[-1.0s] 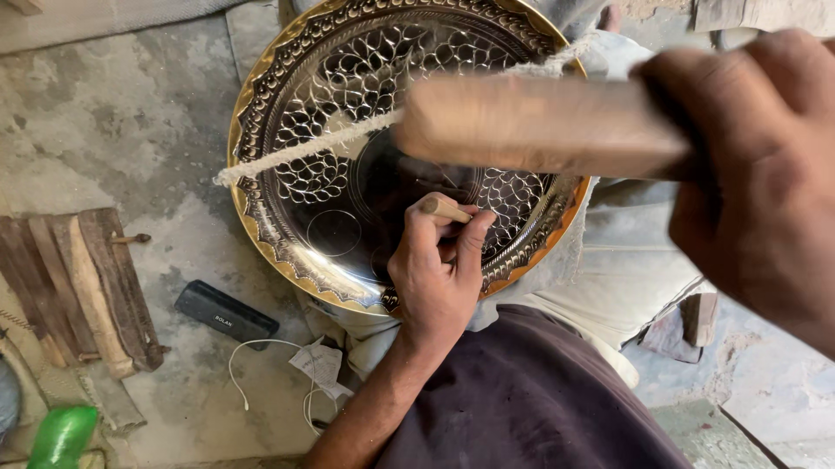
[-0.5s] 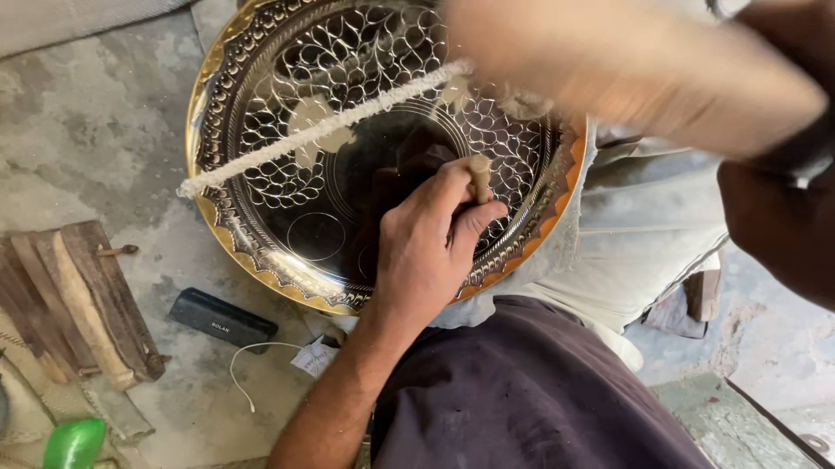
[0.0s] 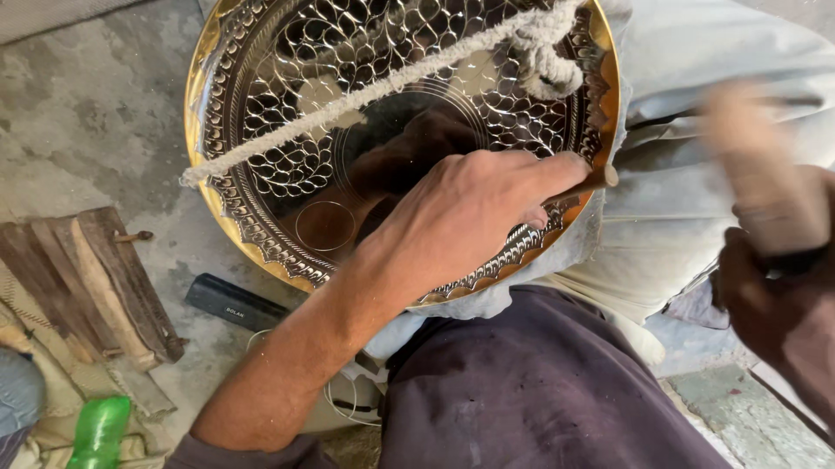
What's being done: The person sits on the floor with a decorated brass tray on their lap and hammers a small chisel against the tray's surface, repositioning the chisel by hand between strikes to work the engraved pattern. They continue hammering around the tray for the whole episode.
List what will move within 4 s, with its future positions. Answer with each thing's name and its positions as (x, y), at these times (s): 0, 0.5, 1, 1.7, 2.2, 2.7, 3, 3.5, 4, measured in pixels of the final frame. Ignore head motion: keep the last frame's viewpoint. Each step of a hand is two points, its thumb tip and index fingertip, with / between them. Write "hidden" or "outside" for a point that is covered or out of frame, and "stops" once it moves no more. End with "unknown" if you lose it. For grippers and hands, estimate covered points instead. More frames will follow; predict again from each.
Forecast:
wooden mallet stick: (767, 189) (771, 224) (778, 110) (644, 137) (545, 100) (642, 118) (799, 123) (707, 197) (646, 91)
small chisel: (581, 186) (596, 203) (531, 173) (491, 183) (439, 199) (492, 180) (554, 169) (581, 188) (485, 172)
left hand: (540, 193)/(579, 173) (569, 187)/(606, 179) (519, 193)/(540, 148) (507, 195)/(484, 174) (480, 192)/(453, 195) (512, 192)/(485, 172) (527, 186)/(541, 158) (536, 181)/(577, 168) (501, 192)/(485, 164)
right hand: (731, 233)/(754, 177) (690, 267)/(716, 254) (752, 183)/(742, 146) (780, 154)/(728, 99) (720, 111)/(650, 20) (825, 139)/(747, 64) (785, 200)/(777, 139) (719, 209)/(752, 183) (743, 148)/(718, 89)

